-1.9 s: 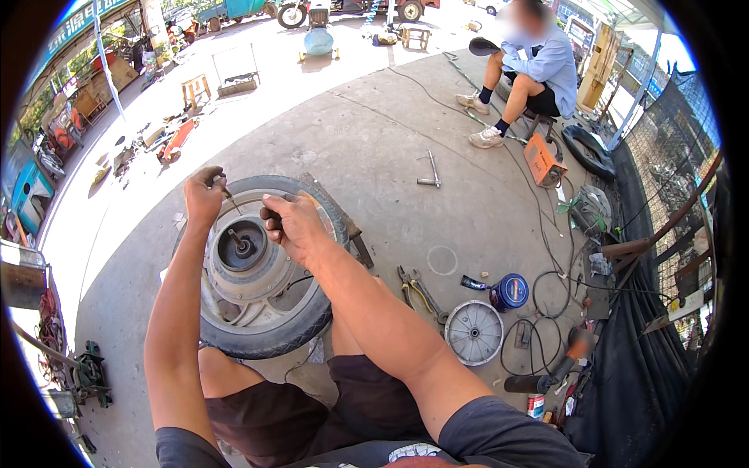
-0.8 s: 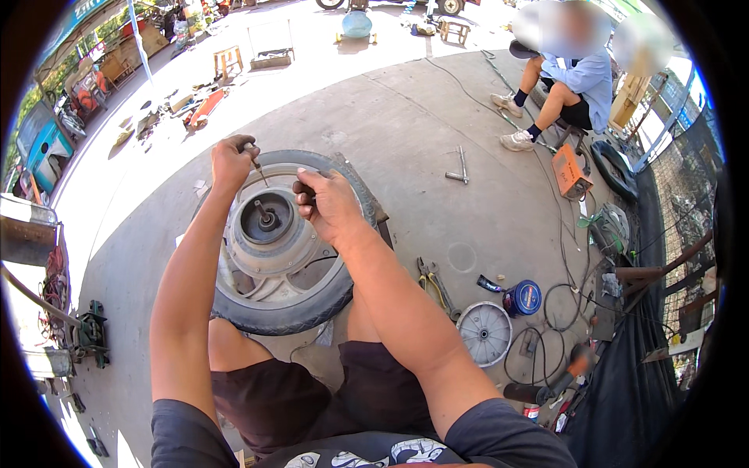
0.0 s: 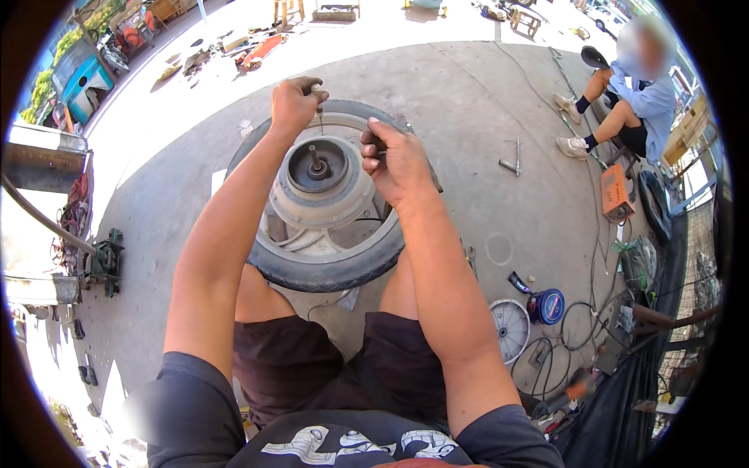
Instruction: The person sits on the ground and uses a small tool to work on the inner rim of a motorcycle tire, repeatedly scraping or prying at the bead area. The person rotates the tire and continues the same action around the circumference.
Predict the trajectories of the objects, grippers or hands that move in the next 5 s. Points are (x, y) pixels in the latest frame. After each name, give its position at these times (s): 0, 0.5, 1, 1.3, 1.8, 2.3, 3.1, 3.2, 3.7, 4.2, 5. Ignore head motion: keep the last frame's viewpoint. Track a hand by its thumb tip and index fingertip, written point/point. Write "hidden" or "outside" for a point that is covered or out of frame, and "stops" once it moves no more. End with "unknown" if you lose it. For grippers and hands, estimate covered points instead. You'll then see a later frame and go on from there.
small screwdriver: (320, 110) (318, 109) (334, 102) (349, 111) (349, 114) (350, 116) (345, 102) (345, 103) (359, 112) stops
handful of small dark screws: (379, 149) (380, 147) (399, 142) (397, 144) (395, 145) (389, 148) (383, 149) (381, 148) (382, 149) (383, 147) (393, 145)
left hand: (324, 95)/(318, 83) (319, 92)/(318, 81) (335, 86)/(332, 76) (349, 96)/(347, 85) (351, 100)/(349, 89) (356, 105)/(348, 93) (353, 95)/(352, 92) (350, 91)/(346, 94) (361, 82)/(357, 101) (354, 85)/(359, 96) (356, 84)/(363, 99)
right hand: (375, 121)/(371, 129) (374, 120)/(371, 129) (397, 117)/(394, 123) (395, 116)/(393, 125) (393, 117)/(390, 125) (388, 118)/(384, 128) (385, 119)/(382, 130) (383, 119)/(382, 131) (385, 121)/(382, 130) (385, 120)/(382, 128) (391, 117)/(389, 125)

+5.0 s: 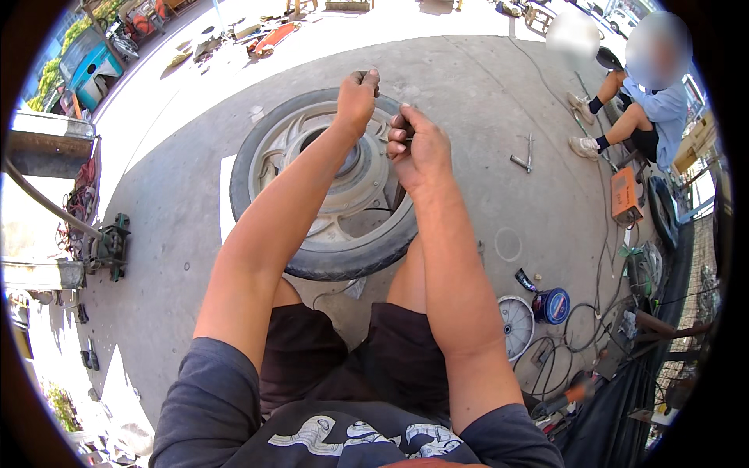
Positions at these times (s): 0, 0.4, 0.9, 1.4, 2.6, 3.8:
small screwdriver: (374, 96) (366, 112) (368, 101) (366, 107) stops

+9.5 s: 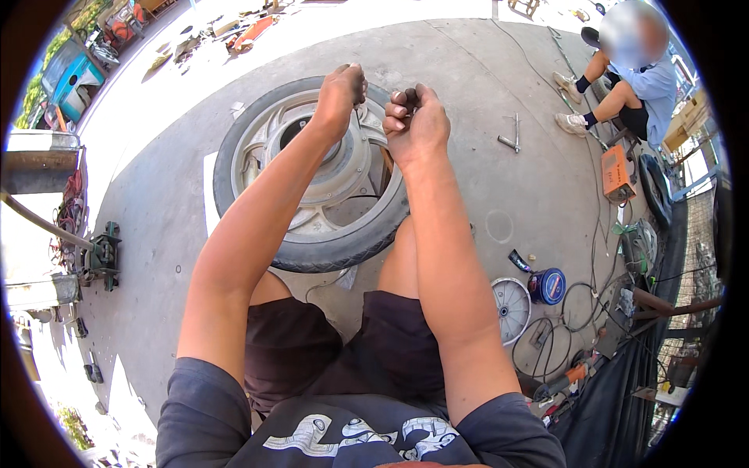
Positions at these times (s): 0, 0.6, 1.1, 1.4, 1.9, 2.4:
handful of small dark screws: (408, 108) (405, 108) (404, 109) (401, 111) (397, 115) (395, 115)
left hand: (355, 66)/(360, 81) (362, 78)/(367, 93) (381, 85)/(379, 92) (372, 84)/(377, 98) (365, 84)/(366, 100) (356, 80)/(364, 98)

